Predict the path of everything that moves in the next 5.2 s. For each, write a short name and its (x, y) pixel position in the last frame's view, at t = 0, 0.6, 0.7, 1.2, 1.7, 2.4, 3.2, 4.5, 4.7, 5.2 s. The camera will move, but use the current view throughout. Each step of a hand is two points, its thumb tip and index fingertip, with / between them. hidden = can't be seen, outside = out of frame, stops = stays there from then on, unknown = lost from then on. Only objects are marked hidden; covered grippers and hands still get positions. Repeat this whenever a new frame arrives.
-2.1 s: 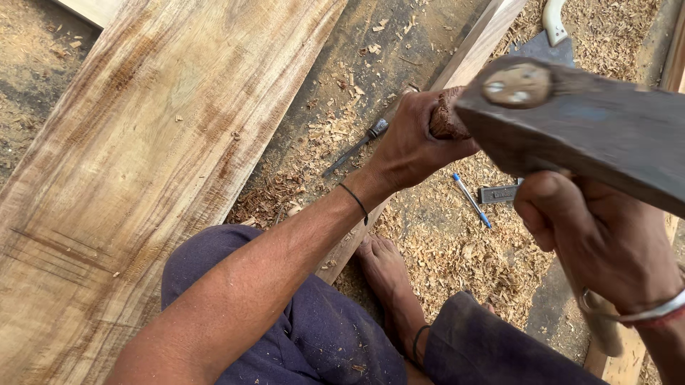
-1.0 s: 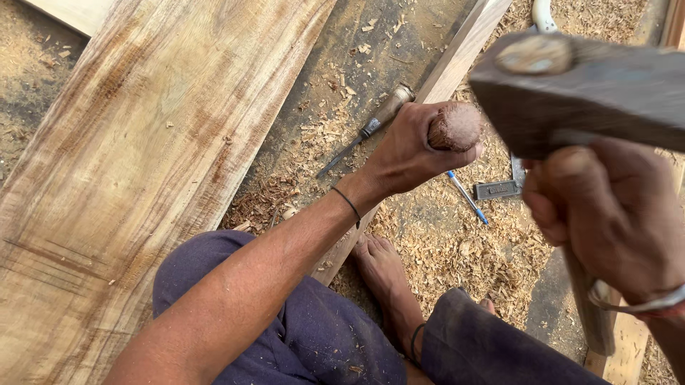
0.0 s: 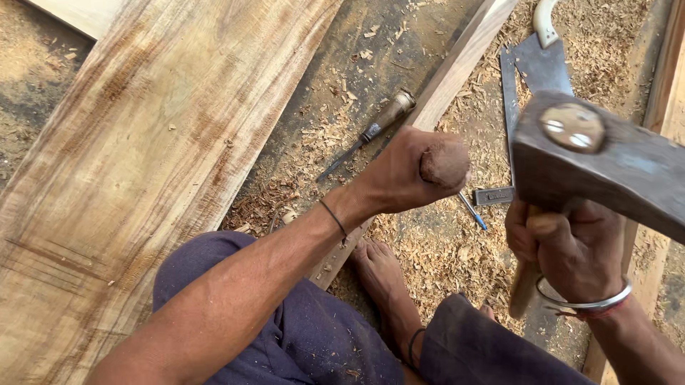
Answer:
adze hammer with steel head and wooden handle: (567, 187) (591, 245) (592, 244) (606, 252) (594, 251) (596, 183) (552, 128) (612, 227) (608, 249) (609, 247)
wide chisel with dark red-brown handle: (428, 168) (435, 166) (429, 157) (426, 104) (431, 122) (435, 137) (436, 144) (430, 90) (450, 126) (437, 116)
left hand: (474, 178)/(471, 157) (477, 163)/(471, 143) (475, 166)/(467, 149) (476, 115)/(454, 107) (477, 126)/(454, 132) (483, 148)/(462, 145) (479, 159)/(461, 153) (488, 100)/(465, 111) (506, 129)/(483, 123) (487, 118)/(462, 126)
right hand: (514, 200)/(510, 207) (540, 223)/(532, 247) (550, 226)/(541, 246) (574, 230)/(562, 250) (554, 234)/(543, 252) (504, 203)/(473, 205) (359, 253)/(353, 244) (556, 217)/(552, 227) (556, 208)/(549, 239) (559, 211)/(557, 239)

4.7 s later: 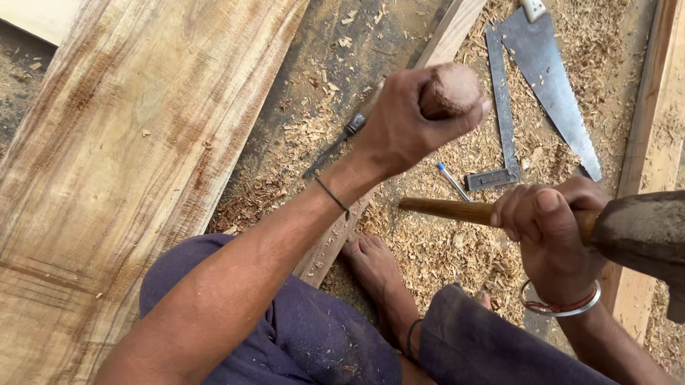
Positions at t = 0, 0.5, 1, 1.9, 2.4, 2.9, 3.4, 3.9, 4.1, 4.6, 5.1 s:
adze hammer with steel head and wooden handle: (599, 228) (601, 225) (604, 208) (503, 152) (606, 236) (621, 232) (607, 231) (599, 229) (597, 228) (591, 227) (585, 227)
wide chisel with dark red-brown handle: (431, 109) (418, 100) (423, 120) (416, 151) (434, 141) (407, 74) (452, 115) (461, 134) stops
left hand: (488, 109)/(466, 104) (469, 98)/(444, 109) (475, 121)/(455, 116) (455, 166)/(453, 142) (492, 127)/(461, 134) (455, 72)/(417, 32) (492, 156)/(487, 106) (493, 180)/(502, 104) (489, 186)/(495, 121) (488, 188)/(489, 137) (488, 186)/(500, 118)
right hand: (544, 189)/(539, 221) (548, 191)/(547, 220) (536, 181)/(532, 212) (470, 185)/(481, 197) (538, 195)/(536, 225) (553, 191)/(550, 221) (555, 194)/(549, 228) (555, 191)/(545, 226) (553, 192)/(544, 225) (546, 190)/(539, 226) (540, 190)/(534, 225)

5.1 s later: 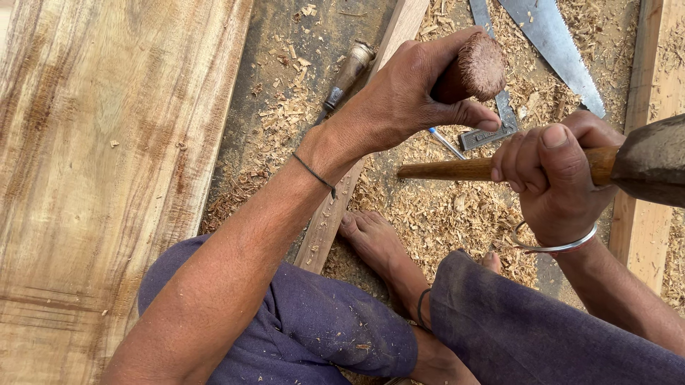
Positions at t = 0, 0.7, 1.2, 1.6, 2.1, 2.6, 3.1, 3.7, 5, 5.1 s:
adze hammer with steel head and wooden handle: (613, 165) (612, 162) (621, 151) (582, 114) (607, 108) (636, 120) (602, 166) (580, 167) (619, 141) (543, 107)
wide chisel with dark red-brown handle: (455, 84) (456, 90) (456, 103) (451, 106) (425, 98) (417, 99) (408, 100) (424, 91) (435, 111) (435, 111)
left hand: (493, 136)/(498, 55) (487, 146)/(493, 62) (484, 153)/(502, 65) (478, 153)/(488, 86) (459, 135)/(466, 75) (452, 129)/(460, 71) (446, 124)/(447, 82) (472, 104)/(463, 69) (456, 132)/(469, 67) (453, 131)/(472, 82)
right hand: (555, 131)/(551, 173) (550, 136)/(547, 172) (338, 204)/(333, 201) (345, 222)/(343, 217) (338, 220)/(336, 216) (341, 219)/(339, 218) (342, 227)/(337, 217) stops

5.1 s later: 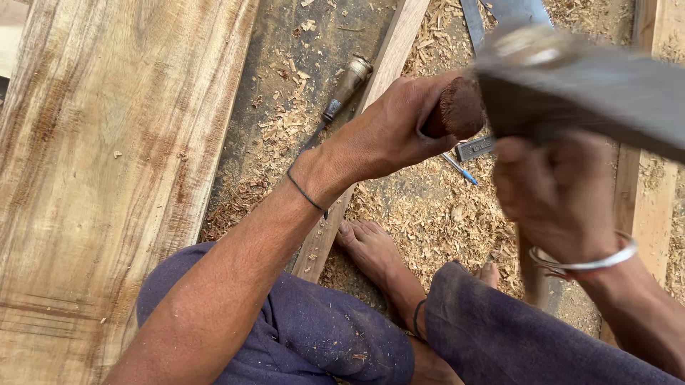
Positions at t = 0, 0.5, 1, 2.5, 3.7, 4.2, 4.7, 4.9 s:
adze hammer with steel head and wooden handle: (546, 118) (615, 156) (583, 176) (599, 183) (574, 197) (573, 198) (562, 177) (639, 94)
wide chisel with dark red-brown handle: (439, 122) (420, 122) (413, 122) (295, 90) stops
narrow chisel with pale wooden handle: (332, 110) (332, 110) (332, 110) (341, 96) (374, 65) (362, 75) (373, 87) (375, 97)
left hand: (456, 141)/(475, 93) (448, 143)/(456, 81) (439, 139)/(444, 99) (342, 108)/(333, 81) (413, 53)/(387, 30) (411, 53)/(393, 60) (422, 72)/(410, 69) (422, 78)/(405, 76)
right hand: (346, 235)/(340, 223) (346, 236)/(340, 225) (348, 239)/(341, 229) (528, 161)/(527, 190) (345, 232)/(342, 227) (346, 233)/(341, 226) (344, 228)/(342, 227) (341, 228)/(339, 225)

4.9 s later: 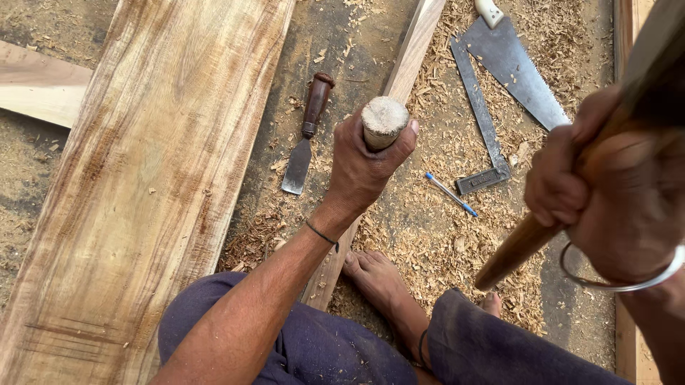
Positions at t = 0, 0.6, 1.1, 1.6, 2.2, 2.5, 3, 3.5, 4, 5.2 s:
adze hammer with steel head and wooden handle: (621, 134) (633, 184) (494, 156) (570, 175) (618, 224) (521, 167) (491, 164) (570, 229) (581, 220) (566, 223)
narrow chisel with pale wooden handle: (378, 141) (377, 158) (364, 139) (390, 154) (424, 179) (414, 185) (396, 173) (370, 129) (397, 137) (389, 176)
left hand: (417, 127)/(403, 125) (414, 148)/(401, 152) (407, 130)/(404, 135) (443, 149)/(425, 149) (466, 197)/(455, 176) (451, 202)/(445, 183) (432, 184)/(431, 165) (422, 123)/(406, 133) (443, 158)/(414, 107) (440, 187)/(423, 167)
right hand: (349, 258)/(347, 255) (348, 261)/(349, 253) (353, 267)/(346, 257) (350, 266)/(344, 260) (350, 268)/(348, 262) (352, 263)/(349, 257) (351, 265)/(349, 258) (353, 267)/(348, 256) (356, 269)/(348, 255) (499, 201)/(501, 223)

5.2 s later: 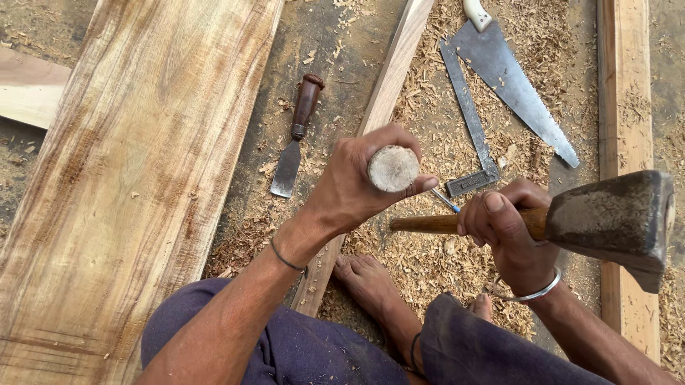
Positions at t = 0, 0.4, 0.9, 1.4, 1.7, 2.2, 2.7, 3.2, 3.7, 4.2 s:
adze hammer with steel head and wooden handle: (562, 222) (593, 252) (594, 231) (562, 222) (563, 231) (550, 233) (485, 129) (576, 136) (541, 208) (559, 209)
narrow chisel with pale wooden handle: (382, 175) (410, 206) (408, 186) (390, 116) (367, 120) (342, 135) (351, 149) (359, 152) (374, 113) (378, 92)
left hand: (435, 186)/(417, 166) (442, 220)/(445, 190) (436, 197)/(434, 172) (431, 103)/(417, 95) (402, 114)/(392, 102) (381, 127)/(364, 128) (388, 146)/(374, 140) (395, 146)/(384, 140) (419, 104)/(406, 98) (404, 76)/(398, 77)
right hand: (494, 200)/(496, 223) (511, 208)/(513, 226) (534, 206)/(543, 211) (487, 205)/(495, 228) (497, 205)/(506, 229) (485, 207)/(490, 232) (425, 146)/(434, 147) (456, 135)/(468, 142) (455, 200)/(464, 210) (491, 188)/(496, 207)

